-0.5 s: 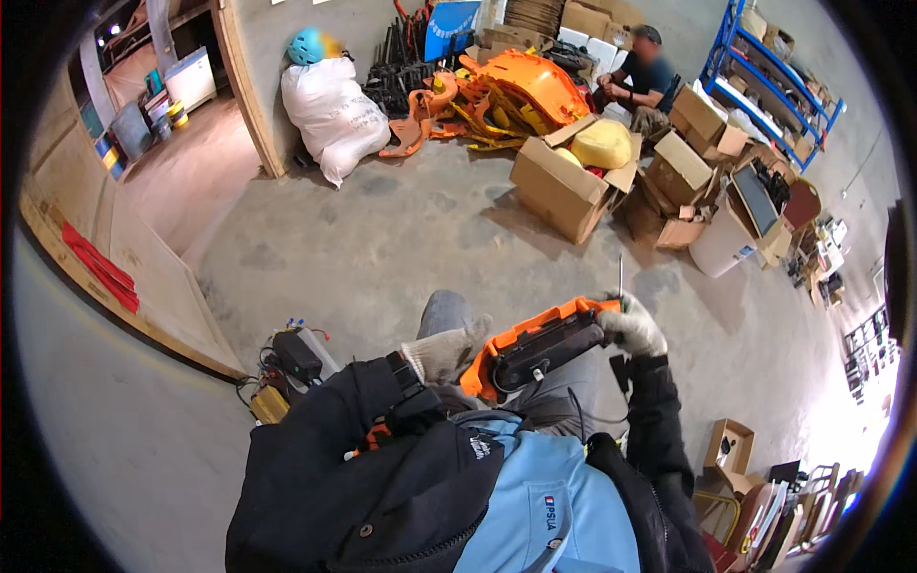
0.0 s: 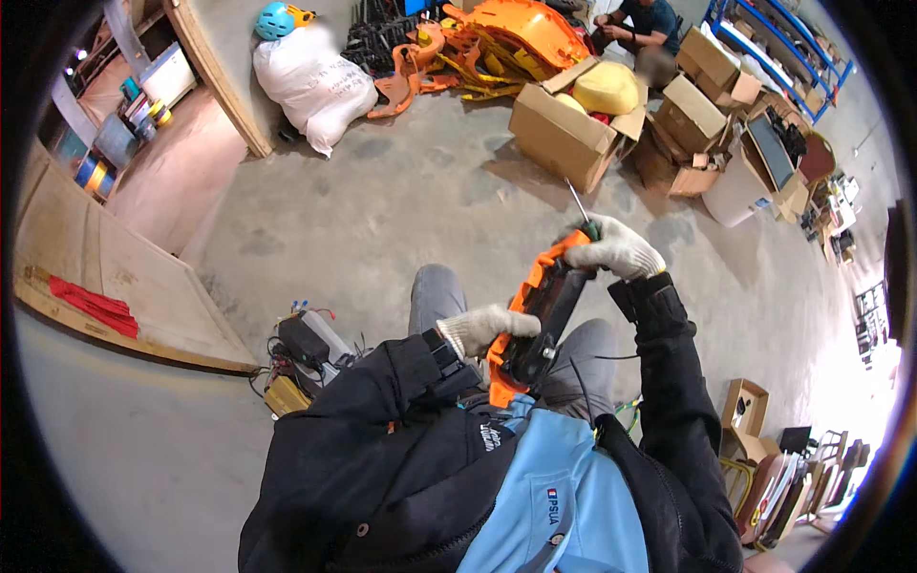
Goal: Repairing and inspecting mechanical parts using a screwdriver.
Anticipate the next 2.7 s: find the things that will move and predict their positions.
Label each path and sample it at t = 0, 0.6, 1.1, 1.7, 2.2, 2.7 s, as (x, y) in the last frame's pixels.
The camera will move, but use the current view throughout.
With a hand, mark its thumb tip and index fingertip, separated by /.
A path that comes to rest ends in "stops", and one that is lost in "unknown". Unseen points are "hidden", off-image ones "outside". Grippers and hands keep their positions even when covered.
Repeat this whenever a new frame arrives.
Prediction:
orange and black plastic housing assembly: (540, 315) (495, 301) (495, 306) stops
green-handled screwdriver: (587, 223) (551, 327) (539, 353) (531, 359) stops
left hand: (535, 324)/(551, 328) (491, 294)/(504, 299) (496, 298)/(503, 300) stops
right hand: (569, 258)/(563, 242) (546, 339)/(548, 324) (550, 363)/(542, 352) (544, 368)/(536, 361) stops

